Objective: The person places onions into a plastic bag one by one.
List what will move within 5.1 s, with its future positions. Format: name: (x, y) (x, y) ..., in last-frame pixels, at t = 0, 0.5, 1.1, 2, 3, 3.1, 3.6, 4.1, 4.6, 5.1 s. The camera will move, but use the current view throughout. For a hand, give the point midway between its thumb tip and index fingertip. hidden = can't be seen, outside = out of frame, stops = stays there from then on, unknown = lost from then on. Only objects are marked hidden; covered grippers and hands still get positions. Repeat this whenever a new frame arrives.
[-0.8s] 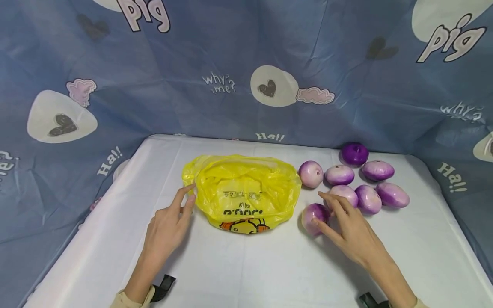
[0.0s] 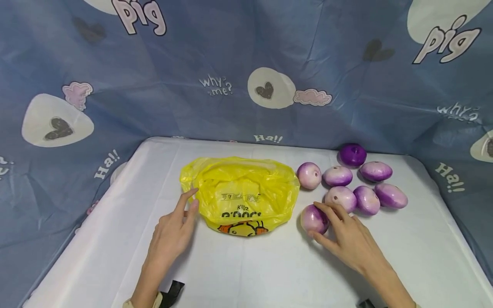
purple onion: (314, 220) (314, 219) (314, 218) (314, 207) (285, 199) (282, 198) (268, 198) (257, 200) (245, 201) (237, 205)
left hand: (193, 195) (197, 193) (198, 193) (201, 199) (203, 201) stops
right hand: (308, 218) (308, 219) (307, 218) (308, 208) (280, 200) (276, 198) (263, 199) (252, 201) (240, 203) (231, 206)

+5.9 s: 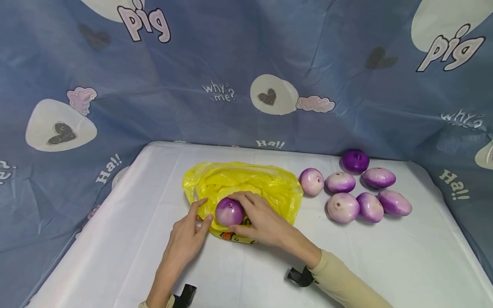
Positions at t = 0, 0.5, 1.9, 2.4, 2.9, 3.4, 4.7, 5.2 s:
right hand: (224, 212) (222, 214) (224, 211) (230, 207) (243, 204) (253, 198) (290, 180) (298, 179)

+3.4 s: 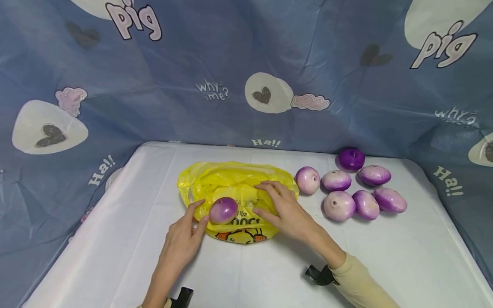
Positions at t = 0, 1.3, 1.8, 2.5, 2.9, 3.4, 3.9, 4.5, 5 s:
right hand: (249, 198) (285, 179) (294, 178) (298, 178) (298, 178) (298, 179) (297, 181) (298, 181) (301, 174)

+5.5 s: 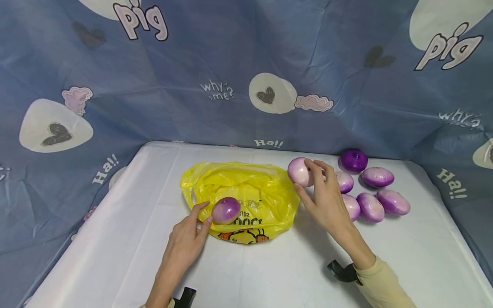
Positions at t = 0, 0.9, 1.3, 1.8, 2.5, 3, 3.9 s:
pale purple onion: (301, 172) (265, 195) (260, 203) (256, 208) (253, 212) (253, 213) (252, 218)
right hand: (296, 174) (260, 198) (253, 207) (249, 212) (246, 216) (246, 217) (246, 220)

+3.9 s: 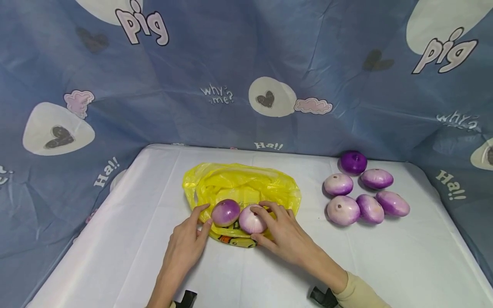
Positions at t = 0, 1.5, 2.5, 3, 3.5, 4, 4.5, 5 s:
right hand: (246, 222) (246, 221) (267, 200) (277, 196) (287, 192) (297, 192) (306, 197) (315, 202)

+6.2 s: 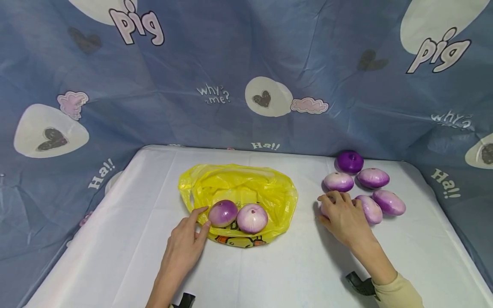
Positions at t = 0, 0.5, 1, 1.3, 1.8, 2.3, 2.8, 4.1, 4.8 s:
pale purple onion: (331, 208) (324, 206) (314, 205) (307, 204) (296, 203) (289, 200) (276, 198) (246, 195) (239, 194)
right hand: (313, 209) (306, 205) (297, 203) (291, 202) (280, 200) (272, 198) (259, 197) (229, 195) (223, 194)

